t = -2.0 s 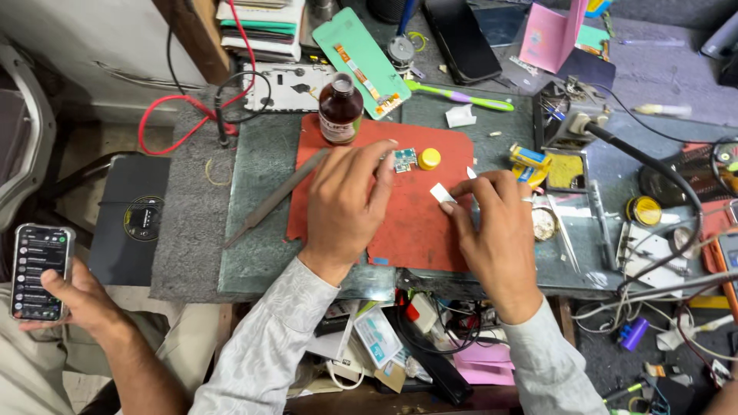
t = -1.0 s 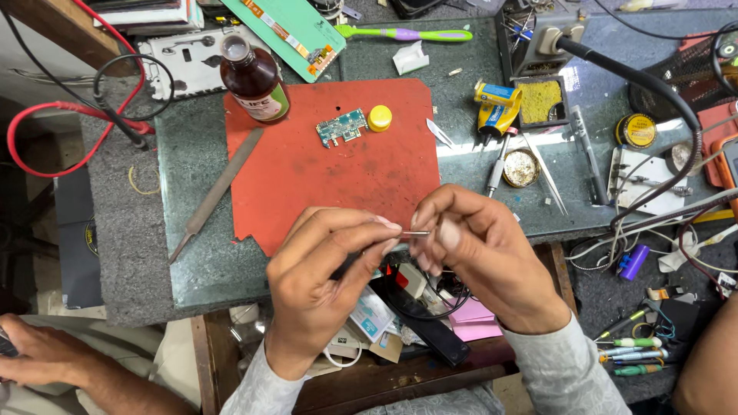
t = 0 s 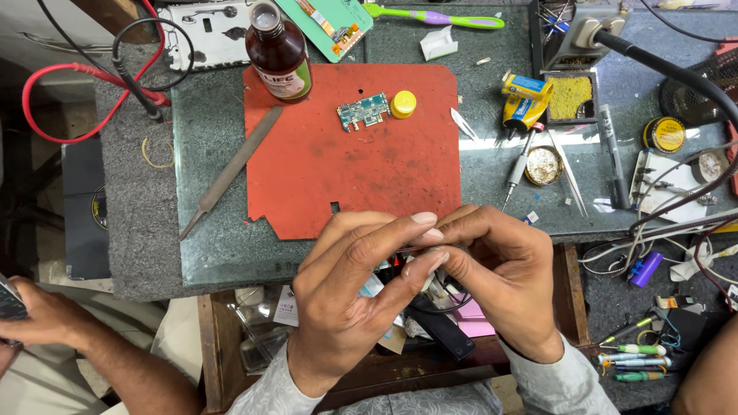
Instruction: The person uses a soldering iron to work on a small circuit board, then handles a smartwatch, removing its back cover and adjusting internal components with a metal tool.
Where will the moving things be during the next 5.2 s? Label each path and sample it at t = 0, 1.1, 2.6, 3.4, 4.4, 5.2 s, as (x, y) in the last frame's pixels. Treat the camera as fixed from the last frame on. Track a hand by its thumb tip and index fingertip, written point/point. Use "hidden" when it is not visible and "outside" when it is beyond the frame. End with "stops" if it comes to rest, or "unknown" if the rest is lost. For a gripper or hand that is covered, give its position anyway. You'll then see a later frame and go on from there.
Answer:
small razor blade: hidden (440, 221) (407, 201) (413, 189) (428, 219) (438, 218)
left hand: (441, 258)/(421, 213) (301, 236)/(303, 196) outside outside (319, 159)/(316, 139) (267, 163)/(281, 123)
right hand: (437, 253)/(434, 243) (458, 227)/(458, 218) (426, 210)/(423, 194) (431, 203)/(435, 191) (436, 222)/(436, 218) (458, 261)/(449, 250)

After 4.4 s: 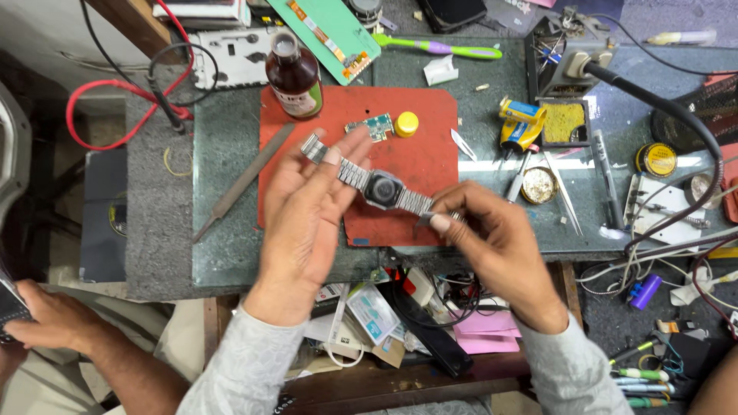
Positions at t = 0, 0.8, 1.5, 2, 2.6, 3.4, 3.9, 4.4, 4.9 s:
small razor blade: (429, 217) (439, 216) (448, 216) (413, 189) (404, 188) (395, 185) (393, 184) (395, 188) (398, 189)
left hand: (329, 156)/(328, 137) (281, 157)/(296, 120) (389, 220)/(375, 168) stops
right hand: (437, 220)/(437, 216) (456, 256)/(448, 246) (453, 223)/(455, 217) (417, 197)/(418, 188) (410, 195)/(411, 185) (401, 196)/(402, 176) (401, 197)/(401, 179) (403, 199)/(403, 183) (405, 199)/(406, 186)

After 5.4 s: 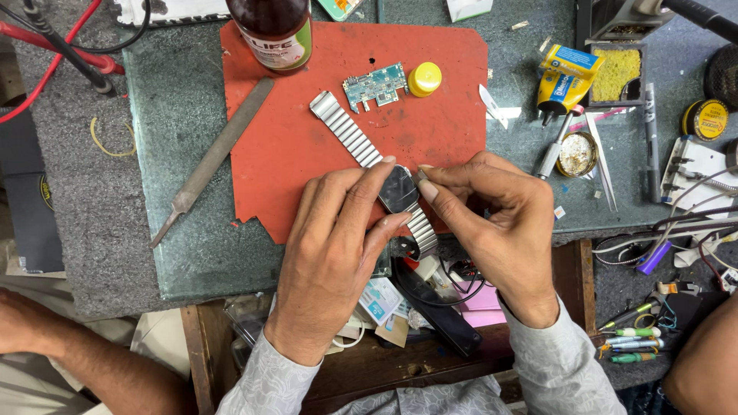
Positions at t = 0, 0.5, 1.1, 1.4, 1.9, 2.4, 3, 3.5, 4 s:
small razor blade: (419, 178) (425, 183) (430, 187) (429, 189) (427, 191) (434, 182) (434, 176) (431, 183) (431, 187)
smartwatch with metal band: (398, 190) (404, 192) (414, 196) (415, 197) (412, 201) (394, 177) (381, 172) (377, 171) (385, 177)
black smartwatch screen panel: (398, 190) (404, 192) (412, 196) (413, 197) (410, 201) hidden hidden hidden hidden
left hand: (406, 223)/(389, 160) (412, 222)/(401, 160) (421, 221)/(412, 165) (423, 222)/(414, 165) (420, 222)/(413, 169) (412, 215)/(389, 171) (410, 206)/(382, 168) (397, 196)/(386, 170) (392, 190)/(379, 164)
right hand: (427, 192)/(426, 172) (433, 187)/(430, 177) (439, 188)/(432, 179) (437, 188)/(430, 180) (437, 188)/(428, 178) (442, 186)/(442, 168) (438, 176)/(437, 164) (432, 183)/(435, 168) (432, 186)/(435, 172)

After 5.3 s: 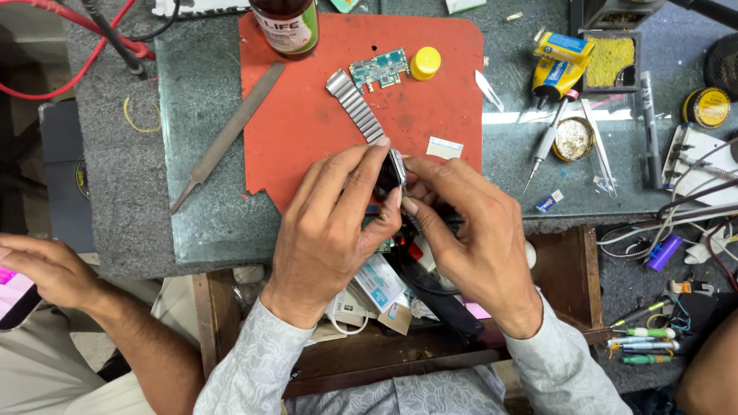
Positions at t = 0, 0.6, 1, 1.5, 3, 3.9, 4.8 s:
smartwatch with metal band: (391, 174) (391, 170) (393, 175) (391, 177) (424, 198) (434, 195) (431, 187)
black smartwatch screen panel: (385, 178) (384, 173) (387, 178) (386, 181) (419, 201) (430, 199) (420, 196)
left hand: (395, 192)/(379, 143) (391, 196)/(383, 143) (395, 200)/(379, 153) (396, 203)/(373, 159) (428, 221)/(355, 161) (439, 222)/(371, 166) (417, 209)/(414, 172)
right hand: (416, 207)/(410, 161) (424, 206)/(405, 162) (421, 199)/(408, 165) (414, 199)/(407, 157) (435, 225)/(450, 196) (441, 219)/(458, 194) (439, 212)/(452, 179)

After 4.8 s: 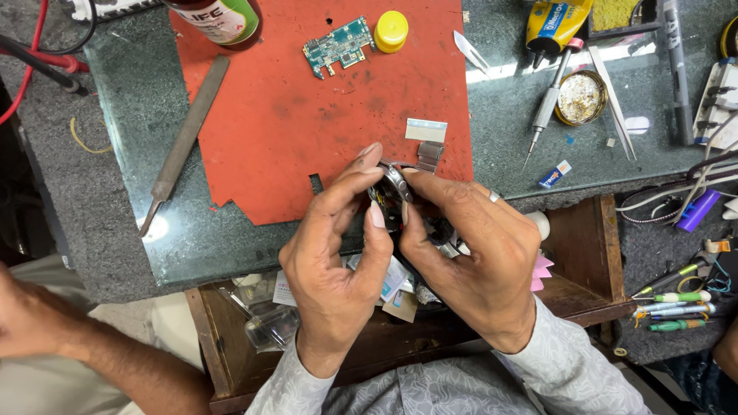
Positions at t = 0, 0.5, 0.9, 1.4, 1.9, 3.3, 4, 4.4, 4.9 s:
smartwatch with metal band: (393, 184) (388, 190) (378, 188) (326, 207) (331, 231) (310, 185) (304, 185) (299, 186) (296, 189)
black smartwatch screen panel: (382, 196) (382, 195) (372, 192) (324, 210) (331, 230) (310, 183) stops
left hand: (380, 210)/(371, 169) (383, 221)/(370, 165) (376, 222)/(358, 164) (347, 244)/(297, 178) (324, 282)/(304, 210) (310, 214)/(287, 166) (310, 217)/(284, 165) (311, 219)/(280, 161) (310, 218)/(276, 151)
right hand: (406, 211)/(415, 175) (404, 208)/(406, 172) (398, 219)/(394, 174) (363, 227)/(345, 176) (364, 211)/(342, 187) (325, 176)/(323, 163) (320, 165)/(323, 157) (315, 164)/(318, 156) (313, 162)/(316, 156)

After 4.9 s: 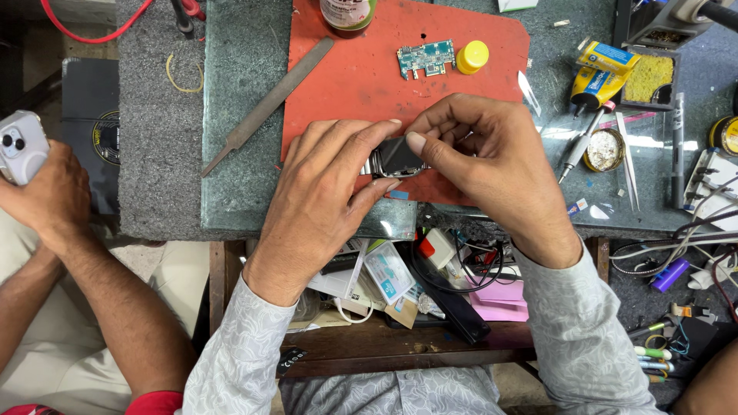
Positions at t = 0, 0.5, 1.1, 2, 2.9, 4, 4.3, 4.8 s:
smartwatch with metal band: (393, 160) (397, 160) (405, 158) (420, 156) (407, 160) (401, 158) stops
black smartwatch screen panel: (399, 156) (409, 155) (405, 158) (412, 157) (423, 157) stops
left hand: (392, 191)/(394, 122) (393, 189)/(396, 120) (407, 184)/(404, 133) (408, 183)/(409, 132) (413, 191)/(414, 136) (399, 188)/(398, 176) (394, 191)/(393, 178) (393, 201)/(387, 199)
right hand: (413, 141)/(412, 139) (427, 146)/(426, 141) (440, 146)/(431, 123) (431, 184)/(432, 134) (439, 161)/(439, 130) (440, 152)/(440, 135) stops

